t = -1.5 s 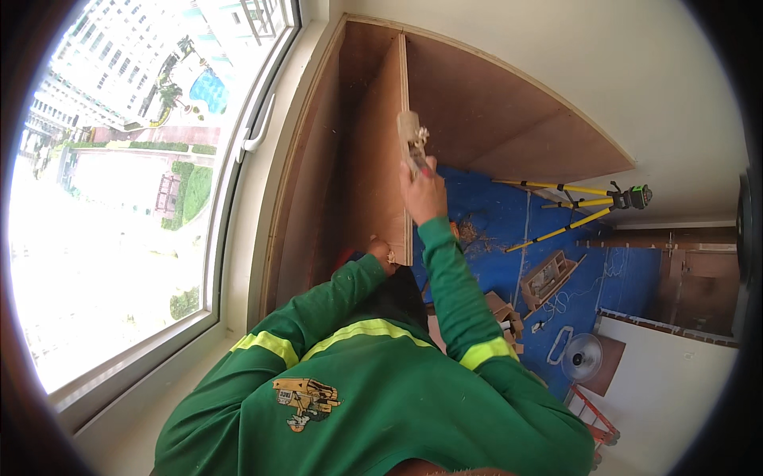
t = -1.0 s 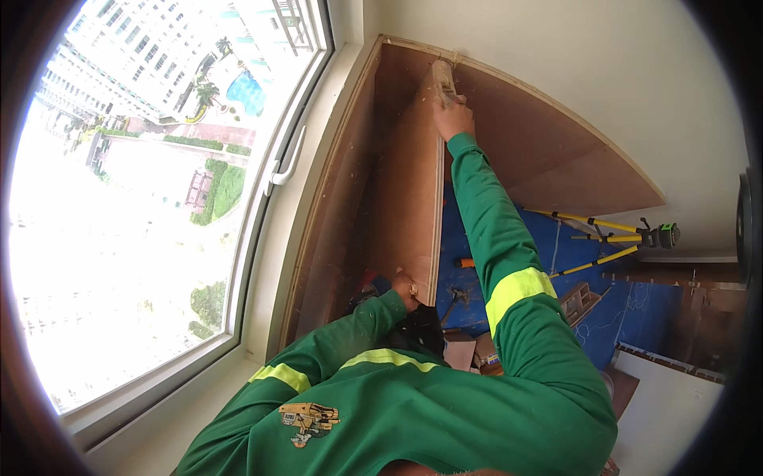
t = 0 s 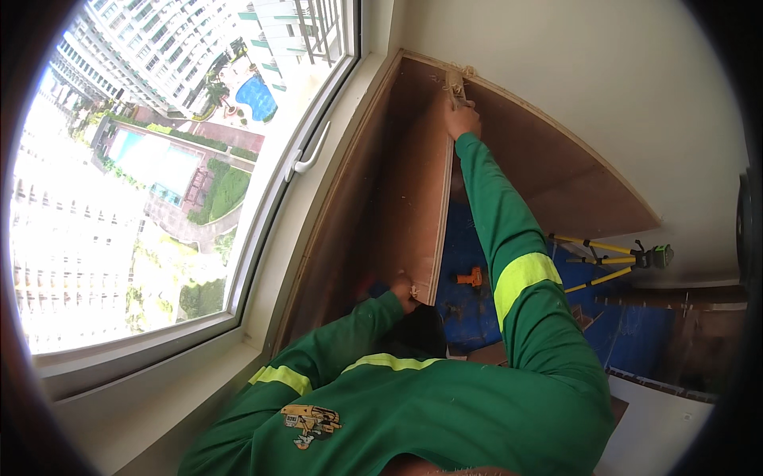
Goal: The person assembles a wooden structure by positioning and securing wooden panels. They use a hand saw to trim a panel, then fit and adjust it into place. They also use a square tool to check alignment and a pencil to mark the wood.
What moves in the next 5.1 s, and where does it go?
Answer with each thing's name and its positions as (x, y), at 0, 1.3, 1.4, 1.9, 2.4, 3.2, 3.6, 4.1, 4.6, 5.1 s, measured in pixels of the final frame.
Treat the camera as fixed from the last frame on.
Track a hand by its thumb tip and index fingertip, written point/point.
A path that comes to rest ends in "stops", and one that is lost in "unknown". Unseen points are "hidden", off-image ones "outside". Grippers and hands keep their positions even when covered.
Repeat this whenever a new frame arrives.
wooden hand plane: (455, 89) (463, 101) (455, 127) (451, 135) (455, 139) (478, 177) (478, 189) (494, 220) (361, 354) (246, 444)
plywood panel: (420, 196) (415, 213) (413, 222) (410, 223) (412, 226) (396, 212) (374, 222) (357, 230) stops
left hand: (405, 268)/(422, 270) (400, 330)/(390, 298) (400, 328)/(391, 296) (399, 329)/(391, 294) (402, 331)/(393, 294) (368, 318)/(354, 294) (337, 317)/(309, 301) (379, 314)/(348, 306) (351, 358)/(345, 345) (238, 444)/(231, 445)
right hand: (448, 100)/(466, 108) (448, 115)/(464, 121) (444, 140)/(460, 146) (440, 150)/(450, 158) (445, 153)/(459, 161) (470, 184)/(471, 192) (478, 201)/(476, 209) (497, 234)/(501, 222) (395, 333)/(371, 325) (256, 423)/(242, 424)

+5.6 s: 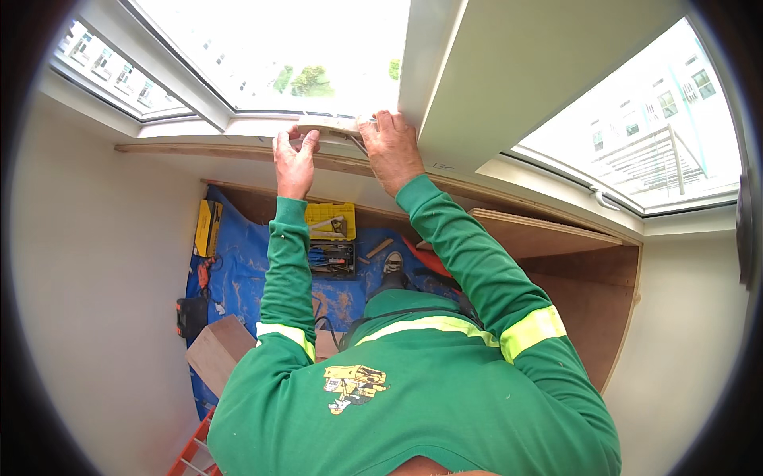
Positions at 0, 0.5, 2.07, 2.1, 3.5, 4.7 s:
wooden hand plane: (330, 133) (346, 133) stops
plywood panel: (542, 236) (542, 236) (541, 290) (542, 288) (551, 236) (545, 242)
left hand: (316, 131)/(297, 125) (308, 146)/(274, 139) (456, 298)/(465, 289) (459, 295)/(468, 287) (493, 209)/(479, 202) (459, 214)/(454, 211)
right hand: (372, 141)/(365, 126) (409, 204)/(404, 175) (588, 295)/(582, 294) (589, 292)/(583, 292) (612, 229)/(601, 232) (617, 264)/(595, 263)

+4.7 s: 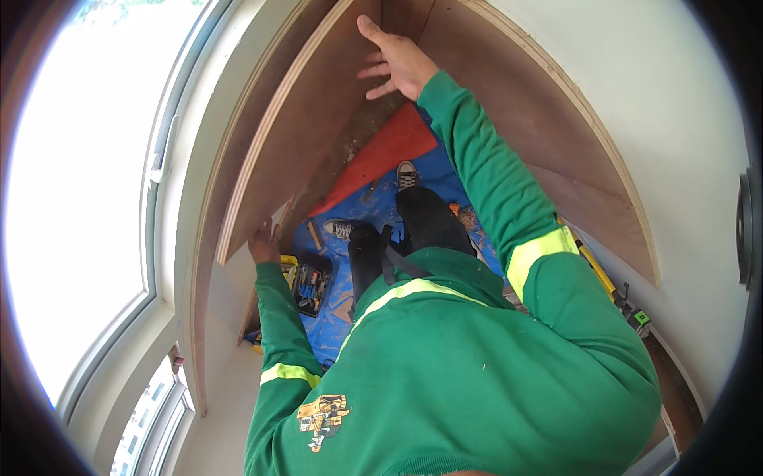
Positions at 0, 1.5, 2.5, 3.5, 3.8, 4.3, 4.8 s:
plywood panel: (304, 131) (384, 170) (372, 163) (390, 186) (361, 163) (312, 143) (280, 148)
left hand: (255, 223)/(259, 215) (328, 218)/(331, 220) (326, 219)/(326, 217) (336, 235)/(340, 233) (320, 214)/(319, 214) (274, 193)/(285, 187) (254, 225)/(257, 221)
right hand: (361, 23)/(374, 41) (427, 118)/(424, 113) (417, 114)/(415, 108) (450, 127)/(447, 125) (396, 93)/(394, 90) (285, 73)/(317, 65) (271, 80)/(289, 74)

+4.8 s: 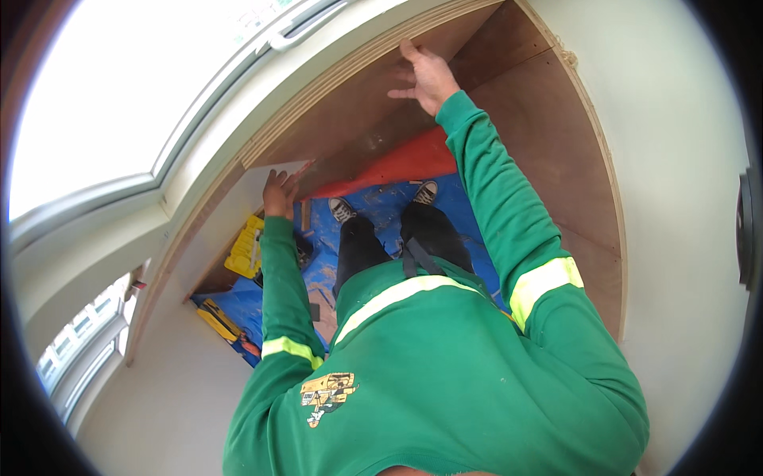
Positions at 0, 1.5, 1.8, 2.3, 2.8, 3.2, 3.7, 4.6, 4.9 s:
plywood panel: (352, 105) (334, 56) (336, 50) (338, 65) (396, 70) (413, 69) (411, 66) (423, 91) (421, 89)
left hand: (276, 172)/(276, 171) (281, 152)/(293, 158) (285, 151)/(295, 157) (287, 158)/(295, 163) (359, 100)/(370, 68) (364, 60)/(382, 27) (342, 66)/(351, 35) (369, 51)/(376, 24) (374, 38)/(365, 37)
right hand: (403, 39)/(403, 45) (407, 59)/(411, 70) (410, 59)/(414, 68) (410, 49)/(418, 60) (404, 44)/(412, 54) (398, 49)/(399, 53) (588, 177)/(601, 162) (588, 174)/(599, 159) (582, 184)/(595, 161)

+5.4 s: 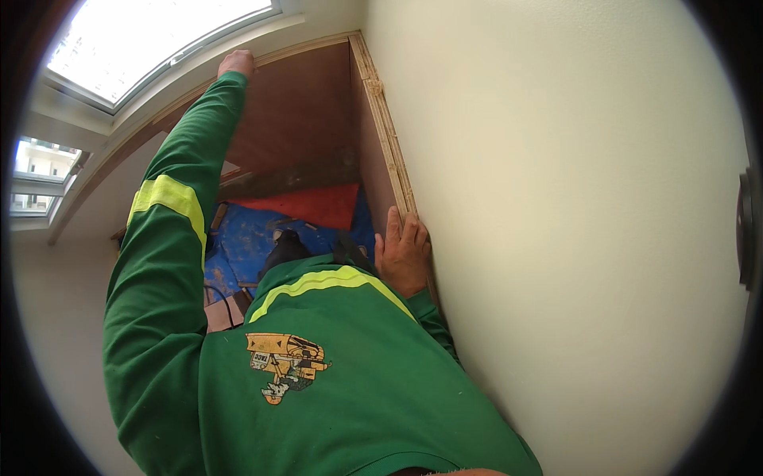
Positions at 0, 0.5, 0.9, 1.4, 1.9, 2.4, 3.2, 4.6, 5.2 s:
plywood panel: (280, 117) (278, 114) (282, 114) (286, 114) (275, 113) (275, 107) (267, 116) (247, 110) (235, 112)
left hand: (252, 69)/(248, 64) (249, 72)/(244, 61) (249, 73)/(244, 60) (250, 71)/(246, 65) (256, 81)/(256, 59) (261, 87)/(263, 60) (158, 137)/(148, 126) (174, 120)/(175, 127) (174, 128)/(172, 116)
right hand: (380, 238)/(396, 209) (378, 241)/(390, 217) (378, 241)/(390, 218) (378, 240)/(391, 219) (363, 209)/(378, 175) (349, 64)/(347, 37) (371, 66)/(364, 37) (378, 72)/(382, 37) (336, 73)/(349, 42)

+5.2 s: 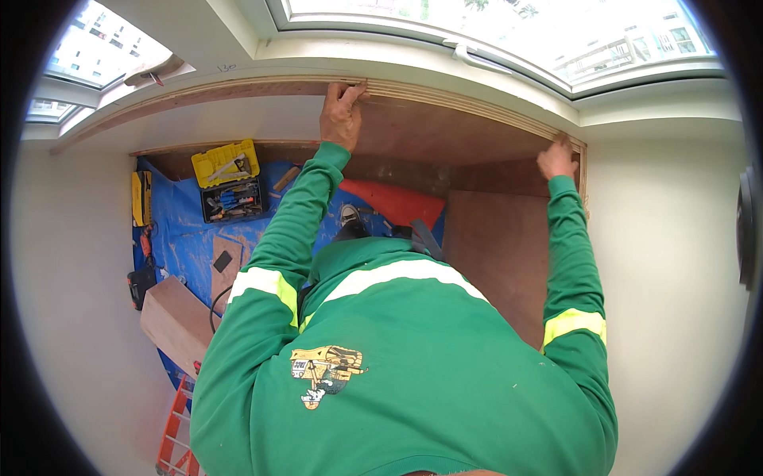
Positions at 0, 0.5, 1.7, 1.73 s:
plywood panel: (447, 132) (462, 139) (443, 171) (444, 173)
left hand: (356, 100)/(366, 87) (363, 92)/(367, 78) (359, 336)/(358, 333) (357, 335)/(356, 332)
right hand: (543, 154)/(561, 132) (418, 129)/(420, 87) (422, 114)/(416, 76) (422, 114)/(415, 76)

